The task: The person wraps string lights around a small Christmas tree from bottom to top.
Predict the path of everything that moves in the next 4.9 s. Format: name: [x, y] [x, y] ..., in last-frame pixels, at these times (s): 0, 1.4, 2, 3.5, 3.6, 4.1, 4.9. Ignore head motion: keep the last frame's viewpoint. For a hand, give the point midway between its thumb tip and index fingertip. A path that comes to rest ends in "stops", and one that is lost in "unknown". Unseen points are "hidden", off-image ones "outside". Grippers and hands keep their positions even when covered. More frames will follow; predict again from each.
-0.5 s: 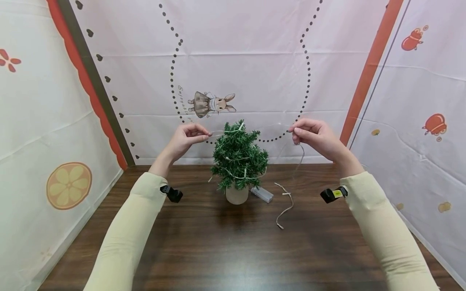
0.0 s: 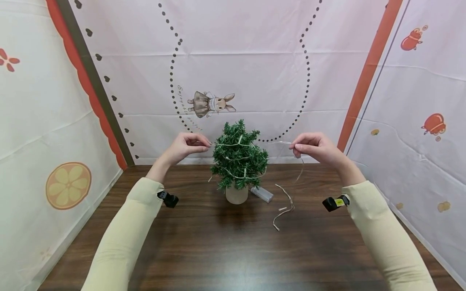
white string lights: [258, 155] [262, 156] [262, 156] [275, 160] [274, 161] [272, 159] [258, 146]
left hand: [204, 148] [213, 147] [227, 129] [292, 149] [292, 149] [285, 144] [255, 110]
right hand: [292, 148] [314, 155] [310, 151] [300, 150] [299, 150] [301, 151] [318, 148]

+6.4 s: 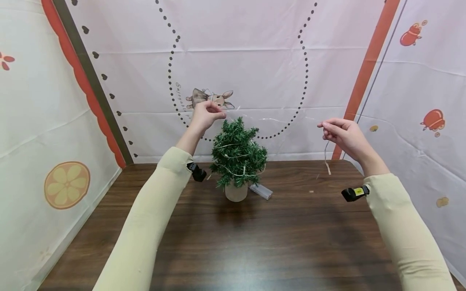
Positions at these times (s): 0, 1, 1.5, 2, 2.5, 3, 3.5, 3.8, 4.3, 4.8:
white string lights: [255, 144] [253, 143] [254, 144] [254, 144] [255, 145] [255, 145] [255, 146] [255, 147] [264, 150] [265, 152]
left hand: [221, 112] [208, 122] [205, 132] [204, 143] [213, 149] [214, 147] [221, 135] [246, 126] [282, 126] [292, 131]
right hand: [320, 126] [307, 124] [309, 130] [312, 140] [320, 140] [325, 139] [322, 136] [320, 135] [315, 137] [307, 136]

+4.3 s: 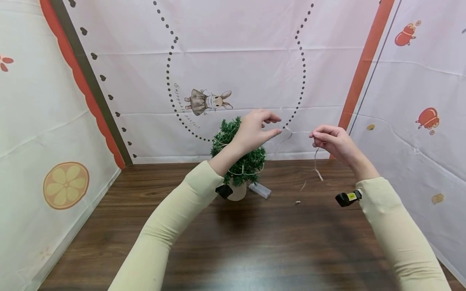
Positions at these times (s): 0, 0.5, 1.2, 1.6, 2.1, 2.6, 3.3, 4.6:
white string lights: [262, 149] [263, 151] [261, 147] [251, 143] [246, 144] [245, 144] [244, 144] [248, 151]
left hand: [279, 125] [290, 130] [280, 127] [261, 109] [239, 100] [221, 107] [208, 120] [208, 149]
right hand: [312, 136] [304, 135] [300, 136] [306, 136] [306, 134] [300, 133] [289, 131] [287, 147]

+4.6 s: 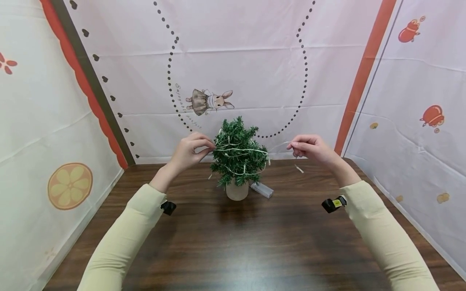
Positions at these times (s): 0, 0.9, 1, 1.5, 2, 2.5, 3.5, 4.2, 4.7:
white string lights: [249, 150] [251, 147] [251, 147] [253, 158] [253, 165] [248, 150] [241, 143] stops
left hand: [210, 149] [236, 135] [245, 134] [276, 137] [288, 143] [275, 127] [235, 109] [221, 118] [216, 127]
right hand: [289, 146] [299, 139] [298, 138] [297, 137] [296, 136] [295, 135] [277, 130] [264, 131] [258, 136]

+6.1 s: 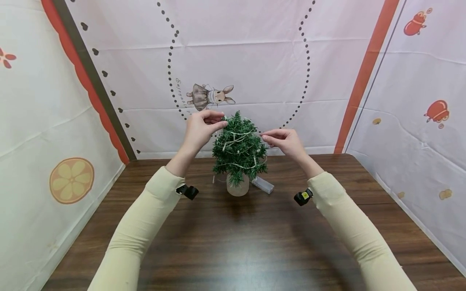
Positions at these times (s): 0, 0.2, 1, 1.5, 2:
right hand: [261, 137] [259, 137] [252, 135] [249, 139] [248, 141]

